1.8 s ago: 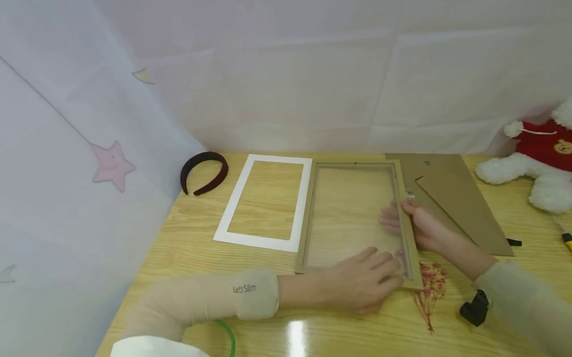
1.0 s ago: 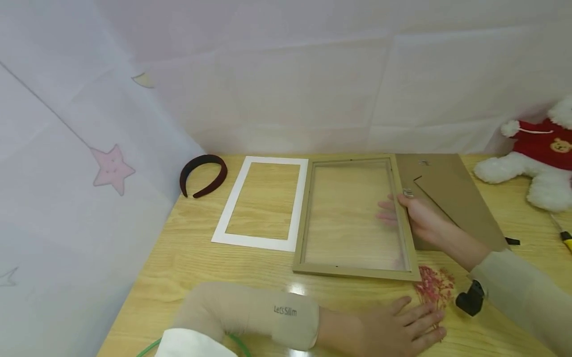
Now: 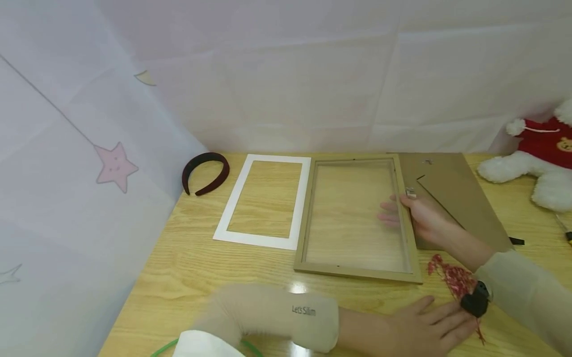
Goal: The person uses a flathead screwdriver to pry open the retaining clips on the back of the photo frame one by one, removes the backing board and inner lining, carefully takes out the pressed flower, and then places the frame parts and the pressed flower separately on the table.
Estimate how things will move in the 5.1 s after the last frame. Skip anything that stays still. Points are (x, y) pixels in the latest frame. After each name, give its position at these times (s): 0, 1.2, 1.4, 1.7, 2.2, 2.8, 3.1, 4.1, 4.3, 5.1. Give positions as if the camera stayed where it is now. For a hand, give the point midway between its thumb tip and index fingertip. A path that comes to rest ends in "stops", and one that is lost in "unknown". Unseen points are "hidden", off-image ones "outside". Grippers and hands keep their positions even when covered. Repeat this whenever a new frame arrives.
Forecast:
wooden photo frame: (357, 214) (366, 223) (365, 231) (363, 246) (362, 269) (362, 278) (363, 283) (365, 294) (363, 293) (365, 288)
clear plastic sheet: (357, 214) (365, 223) (365, 231) (363, 246) (362, 269) (363, 278) (363, 283) (370, 299) (368, 298) (372, 295)
pink pressed flower sprig: (457, 282) (468, 290) stops
left hand: (456, 355) (346, 278) (347, 284) (352, 307) (361, 342) (365, 342) (371, 356) outside outside (382, 341)
right hand: (390, 194) (400, 200) (401, 207) (402, 221) (402, 240) (402, 250) (403, 261) (405, 272) (405, 272) (416, 263)

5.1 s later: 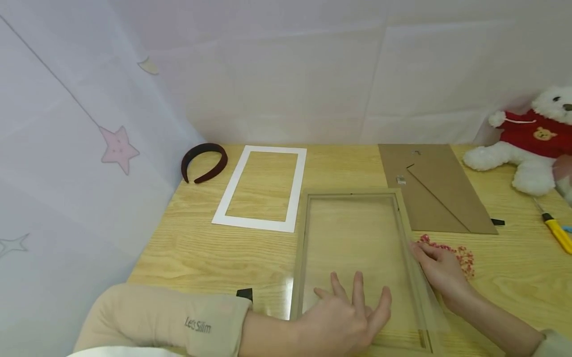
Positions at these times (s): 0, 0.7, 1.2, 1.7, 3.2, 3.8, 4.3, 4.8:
wooden photo frame: (357, 267) (357, 266) (353, 263) hidden (348, 269) (346, 272) stops
clear plastic sheet: (363, 265) (367, 248) (368, 270) (385, 243) (336, 166) (340, 168) (346, 170) (352, 170)
left hand: (372, 305) (378, 281) (388, 316) (370, 251) (286, 146) (292, 157) (285, 150) (293, 161)

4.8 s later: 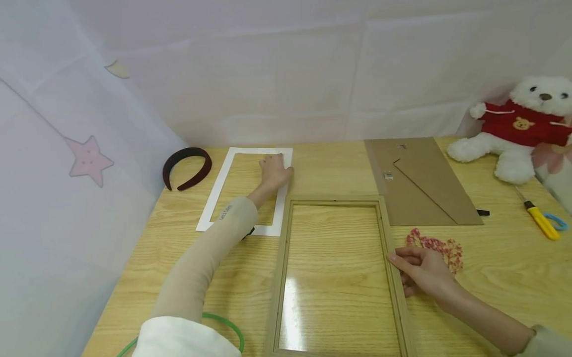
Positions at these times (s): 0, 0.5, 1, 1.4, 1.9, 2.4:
left hand: (280, 162) (265, 160) (266, 154) stops

